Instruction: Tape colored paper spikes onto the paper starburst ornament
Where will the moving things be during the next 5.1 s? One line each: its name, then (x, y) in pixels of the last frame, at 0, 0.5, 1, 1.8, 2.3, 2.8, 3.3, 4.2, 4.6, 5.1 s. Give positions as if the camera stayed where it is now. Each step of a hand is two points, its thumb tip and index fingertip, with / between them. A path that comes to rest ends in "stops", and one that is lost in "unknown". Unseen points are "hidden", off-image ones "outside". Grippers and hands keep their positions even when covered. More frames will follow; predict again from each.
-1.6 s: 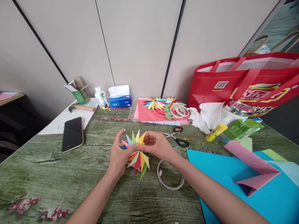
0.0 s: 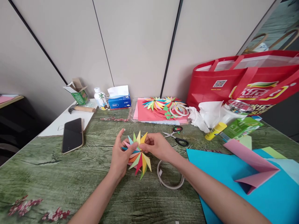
multicolored paper starburst ornament: (139, 153) (140, 154) (143, 148) (144, 151) (146, 158) (145, 155) (146, 158) (148, 166) stops
small white tape strip with backing: hidden hidden hidden (144, 135) (143, 134) (152, 127) (150, 147) (150, 157) (150, 157) hidden
left hand: (138, 142)/(125, 129) (138, 143)/(124, 129) (137, 141)/(128, 128) (142, 146)/(137, 134) (144, 149)/(140, 134) (144, 148)/(141, 140) (146, 151)/(143, 145) (151, 159)/(148, 151) (151, 159)/(148, 147) (150, 160)/(147, 146)
right hand: (139, 147)/(144, 148) (139, 152)/(141, 147) (141, 146)/(142, 142) (146, 136)/(146, 136) (146, 136)/(147, 139) (157, 126)/(158, 132) (152, 143)/(156, 148) (151, 153)/(153, 156) (150, 154)/(153, 157) (152, 155)/(155, 155)

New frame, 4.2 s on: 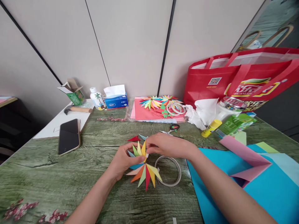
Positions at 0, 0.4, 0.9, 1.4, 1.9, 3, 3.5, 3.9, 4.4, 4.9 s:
multicolored paper starburst ornament: (144, 165) (144, 165) (144, 165) (145, 165) (145, 165) (145, 165) (143, 159) stops
left hand: (147, 158)/(145, 149) (147, 158)/(145, 146) (147, 158)/(144, 144) (147, 158)/(143, 143) (147, 159)/(143, 143) (147, 158)/(143, 141) (145, 153)/(139, 138) (143, 150)/(137, 137) (144, 150)/(137, 137) (145, 151)/(139, 141)
right hand: (147, 152)/(150, 155) (146, 152)/(150, 155) (148, 154)/(151, 153) (148, 155)/(151, 155) (148, 155)/(152, 155) (150, 156)/(152, 153) (145, 150)/(148, 143) (147, 143)/(143, 145) (145, 147)/(144, 150) (147, 147)/(148, 152)

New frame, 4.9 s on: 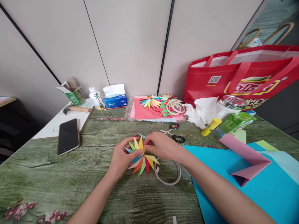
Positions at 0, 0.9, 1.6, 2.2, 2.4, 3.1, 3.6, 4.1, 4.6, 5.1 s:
multicolored paper starburst ornament: (143, 156) (142, 155) (142, 157) (138, 153) (141, 148) (142, 152) stops
left hand: (144, 151)/(139, 141) (140, 154)/(137, 147) (142, 162)/(145, 159) (136, 155)/(140, 151) (138, 146)/(134, 141) (142, 148)/(137, 144) stops
right hand: (146, 147)/(148, 152) (148, 143)/(145, 145) (145, 157)/(143, 153) (148, 145)/(144, 148) (147, 144)/(142, 145) (144, 145)/(143, 147) (143, 145)/(142, 148) (142, 145)/(143, 147) (142, 143)/(143, 148) (143, 145)/(144, 149)

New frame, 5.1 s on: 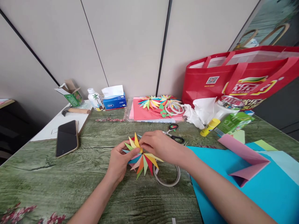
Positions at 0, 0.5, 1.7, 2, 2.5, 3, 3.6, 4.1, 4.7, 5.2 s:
multicolored paper starburst ornament: (142, 155) (142, 155) (126, 143) (125, 142) (130, 144) (128, 145) (130, 146) (115, 140) (137, 153) (138, 154)
red paper spike: (133, 138) (133, 138) (133, 138) (133, 138) (133, 138) (133, 138) (133, 138) (131, 138) (141, 138) (141, 133)
small white tape strip with backing: hidden hidden (154, 146) (162, 169) (160, 201) stops
left hand: (140, 148)/(137, 145) (140, 149)/(137, 145) (122, 137)/(119, 136) (121, 136)/(117, 135) (125, 138)/(123, 137) (125, 138)/(122, 139) (126, 138)/(124, 139) (109, 135)/(112, 133) (134, 144)/(132, 143) (136, 145)/(134, 144)
right hand: (141, 146)/(143, 150) (144, 147)/(146, 150) (153, 136)/(154, 146) (157, 165)/(158, 170) (151, 131)/(150, 132) (153, 136)/(152, 138) (145, 140)/(143, 142) (142, 144)/(129, 144) (144, 143)/(139, 139) (139, 137)/(142, 130)

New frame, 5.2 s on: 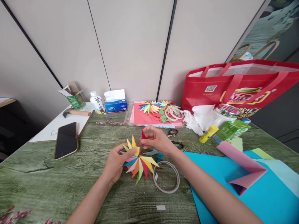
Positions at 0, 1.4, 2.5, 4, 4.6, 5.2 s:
multicolored paper starburst ornament: (139, 158) (138, 155) (136, 155) (141, 159) (142, 163) (142, 166)
red paper spike: (143, 136) (137, 141) (135, 141) (142, 144) (139, 147) (140, 150)
left hand: (137, 149)/(135, 147) (136, 148)/(133, 148) (135, 147)/(131, 147) (139, 150)/(136, 147) (140, 151)/(138, 152) (141, 154)/(139, 154)
right hand: (141, 141)/(143, 134) (137, 148)/(138, 146) (135, 150)/(140, 147) (139, 156)/(141, 148) (139, 159)/(141, 153) (161, 166)/(155, 165)

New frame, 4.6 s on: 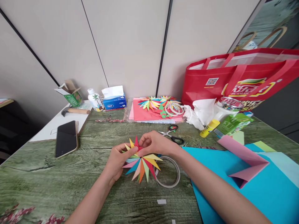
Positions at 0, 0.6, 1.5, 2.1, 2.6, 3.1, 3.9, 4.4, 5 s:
multicolored paper starburst ornament: (141, 159) (141, 162) (141, 163) (140, 161) (130, 146) (140, 163) (140, 165) (140, 162) (143, 175)
red paper spike: (137, 144) (139, 147) (138, 149) (137, 146) (125, 136) (138, 147) (134, 150) (133, 148) (136, 156)
roll of double-sided tape: (167, 172) (167, 172) (163, 153) (152, 135) (156, 126) (152, 133) (141, 138) (140, 136) (143, 143)
black-handled scissors: (171, 134) (171, 134) (171, 134) (171, 134) (171, 134) (171, 135) (171, 135) (170, 134) (146, 131)
left hand: (139, 148)/(137, 149) (139, 151)/(138, 151) (139, 151)/(138, 151) (138, 149)/(139, 147) (125, 137)/(125, 140) (138, 149)/(139, 148) (134, 152)/(139, 144) (132, 151)/(138, 141) (136, 158)/(143, 150)
right hand: (138, 156)/(140, 150) (160, 161)/(155, 161) (165, 141)/(160, 141) (161, 128)/(154, 128) (164, 119)/(158, 117) (158, 127)/(152, 126) (176, 134)/(171, 132) (176, 135)/(170, 131) (147, 136)/(141, 127)

